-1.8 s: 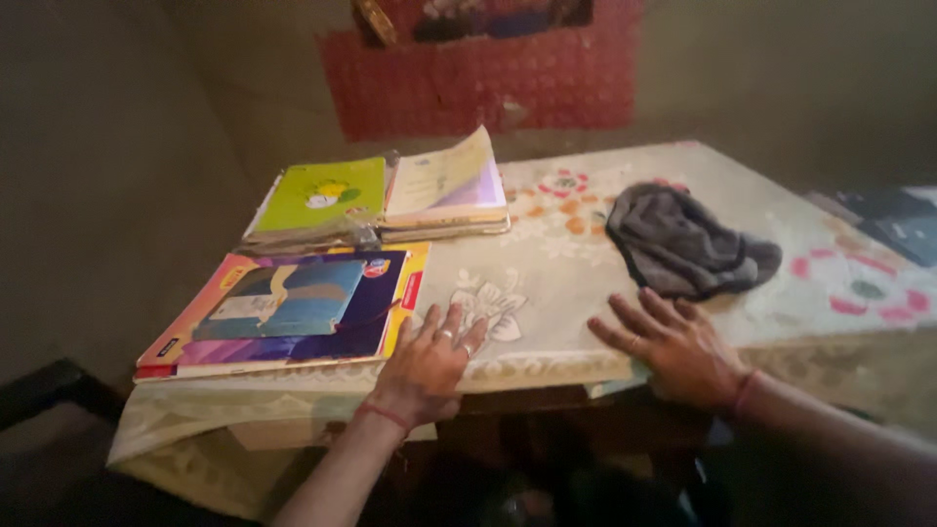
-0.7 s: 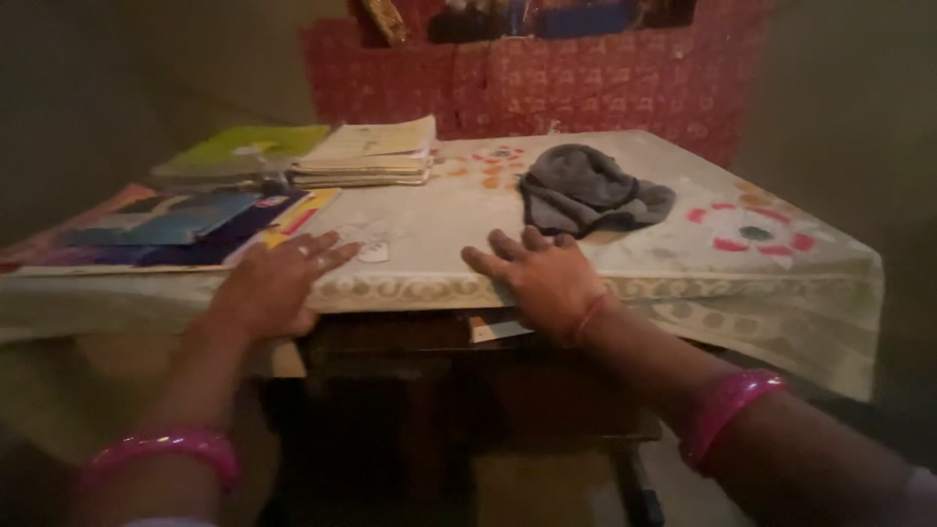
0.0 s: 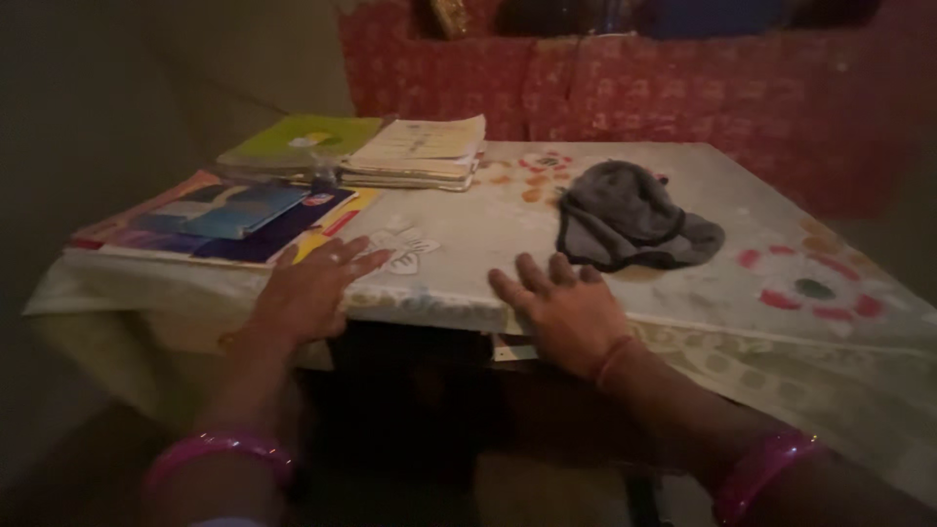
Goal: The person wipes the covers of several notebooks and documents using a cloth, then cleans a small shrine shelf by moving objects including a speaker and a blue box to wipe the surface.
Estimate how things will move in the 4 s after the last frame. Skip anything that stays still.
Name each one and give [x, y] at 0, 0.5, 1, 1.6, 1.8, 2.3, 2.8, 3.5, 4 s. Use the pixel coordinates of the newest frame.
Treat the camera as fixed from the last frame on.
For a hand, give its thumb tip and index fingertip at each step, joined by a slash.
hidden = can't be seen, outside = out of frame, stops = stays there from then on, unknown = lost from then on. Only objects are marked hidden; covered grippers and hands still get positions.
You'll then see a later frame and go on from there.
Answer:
black capsule-shaped speaker: [539, 16] [539, 16] [539, 16] [539, 16] [539, 16] [539, 16] [539, 16] [539, 16] [476, 68]
left hand: [331, 310]/[384, 252] [328, 319]/[380, 255] [333, 317]/[382, 247] [323, 225]/[356, 155] [264, 80]/[311, 25] outside outside [464, 29]/[482, 30] [446, 74]/[450, 80]
right hand: [531, 314]/[495, 274] [520, 326]/[496, 282] [519, 314]/[491, 266] [481, 262]/[460, 230] [484, 240]/[456, 218] outside [627, 5]/outside [521, 85]/[521, 84] [497, 108]/[501, 104]

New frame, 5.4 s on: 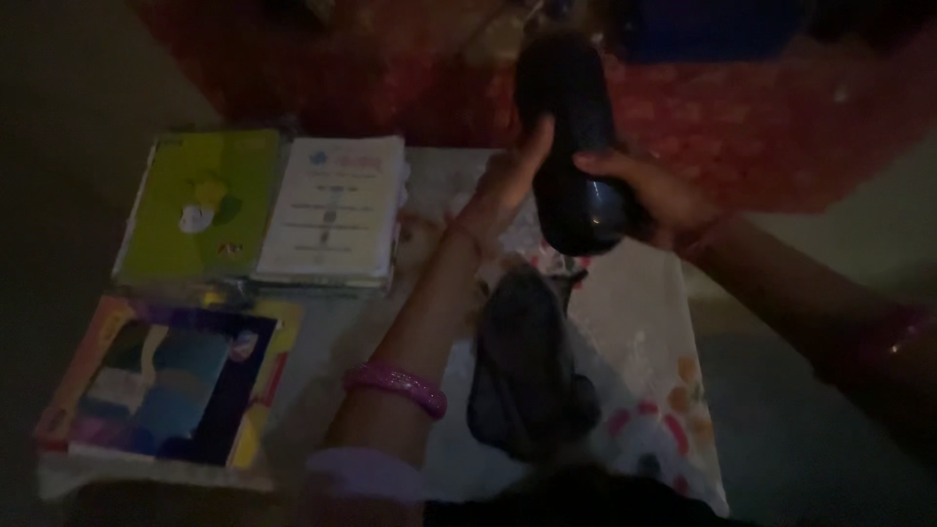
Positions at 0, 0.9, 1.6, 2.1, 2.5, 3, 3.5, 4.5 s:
gray cloth with dark trim: [530, 366] [674, 72] [471, 126] [439, 131] [466, 22] [488, 7] outside [407, 75]
black capsule-shaped speaker: [571, 143] [896, 224] [642, 104] [523, 150] [537, 221] stops
blue box: [710, 26] [710, 26] [710, 26] [710, 26] [710, 26] outside outside [716, 195]
small round golden ornament: outside outside outside outside outside outside outside [551, 118]
left hand: [554, 120]/[545, 124] [636, 73]/[632, 4] [476, 80]/[472, 53] [450, 103]/[443, 77] outside outside outside outside
right hand: [583, 156]/[565, 148] [698, 152]/[642, 149] [607, 221]/[577, 144] [539, 234]/[512, 204] [665, 28]/[668, 14] [663, 27]/[633, 48] [713, 18]/[681, 37] [716, 164]/[675, 161]

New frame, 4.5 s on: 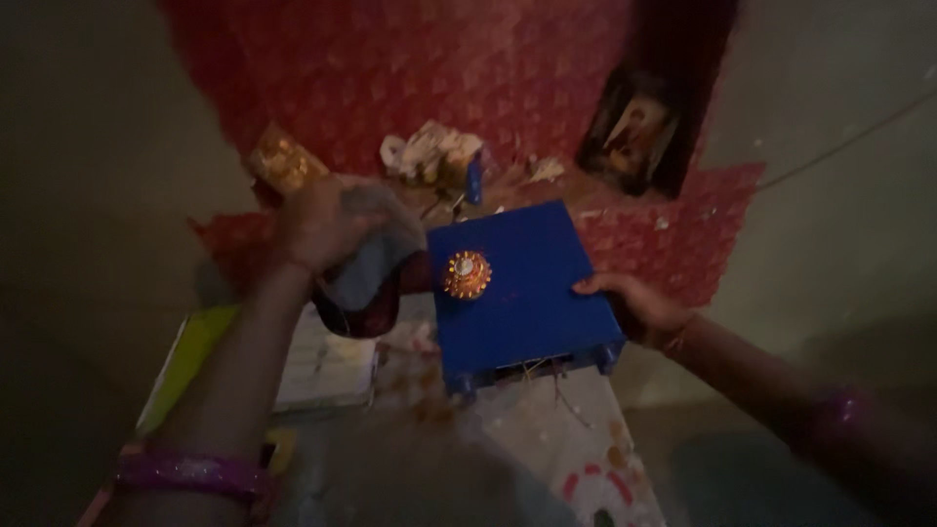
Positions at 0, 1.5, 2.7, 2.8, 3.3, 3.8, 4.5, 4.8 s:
gray cloth with dark trim: [370, 261] [420, 431] [408, 305] [415, 273] [440, 265] [423, 293] [394, 274] [381, 304]
blue box: [521, 296] [550, 446] [504, 411] stops
small round golden ornament: [467, 274] [509, 446] hidden hidden [544, 167] [544, 196] [557, 146] [557, 146]
black and white cables: [456, 211] [456, 211] [456, 211] [456, 211] [456, 211] [456, 211] [456, 211] [403, 216]
left hand: [386, 219]/[382, 192] [432, 392]/[426, 360] [420, 262]/[421, 231] [421, 230]/[420, 198] [443, 234]/[439, 207] [425, 264]/[417, 239] [389, 243]/[374, 232] [365, 268]/[364, 249]
right hand: [575, 287]/[564, 290] [595, 446]/[592, 455] [577, 225]/[566, 211] [591, 185]/[584, 167] [543, 199]/[541, 180] [539, 237]/[533, 207] [443, 220]/[434, 196] [413, 239]/[409, 221]

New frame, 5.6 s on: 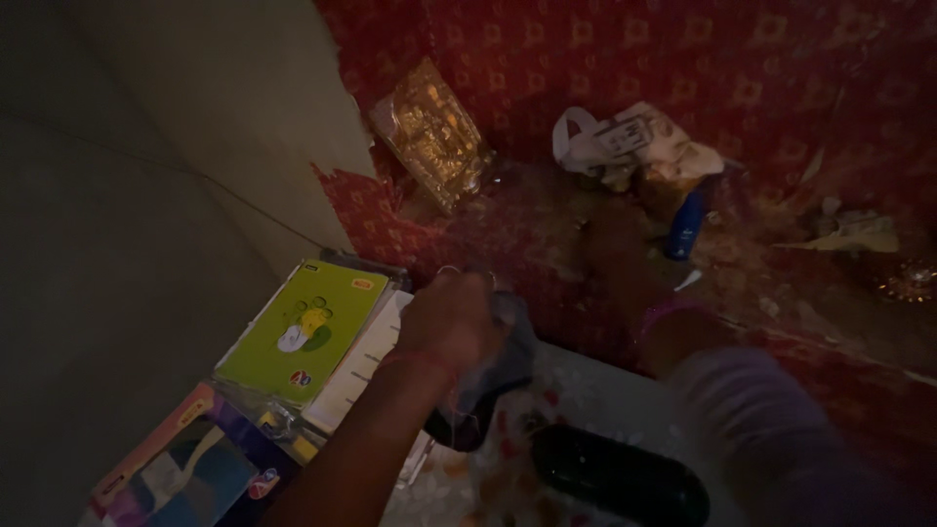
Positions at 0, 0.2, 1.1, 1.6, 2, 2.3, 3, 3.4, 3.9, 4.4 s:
gray cloth with dark trim: [488, 369] [479, 354] [363, 316] [276, 388] [214, 439] outside outside hidden hidden hidden
black and white cables: [676, 281] [618, 288] [555, 175] [463, 326] [429, 442] stops
left hand: [505, 325]/[506, 291] [495, 302]/[486, 278] [359, 271]/[380, 201] [273, 335]/[299, 278] [220, 389]/[228, 313] outside/[221, 428] unknown
right hand: [587, 249]/[595, 235] [599, 240]/[607, 228] [516, 74]/[522, 70] [393, 204]/[397, 192] [365, 329]/[363, 284] outside/[188, 482] unknown

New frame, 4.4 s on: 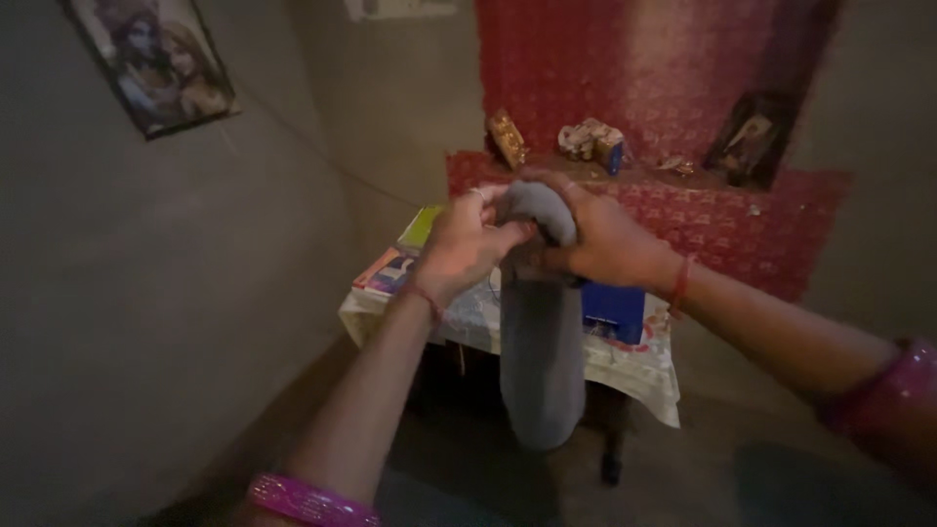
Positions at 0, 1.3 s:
gray cloth with dark trim: [542, 300] outside
left hand: [532, 227]/[529, 193] outside/[129, 504]
right hand: [532, 262]/[522, 175] [168, 519]/[134, 427]

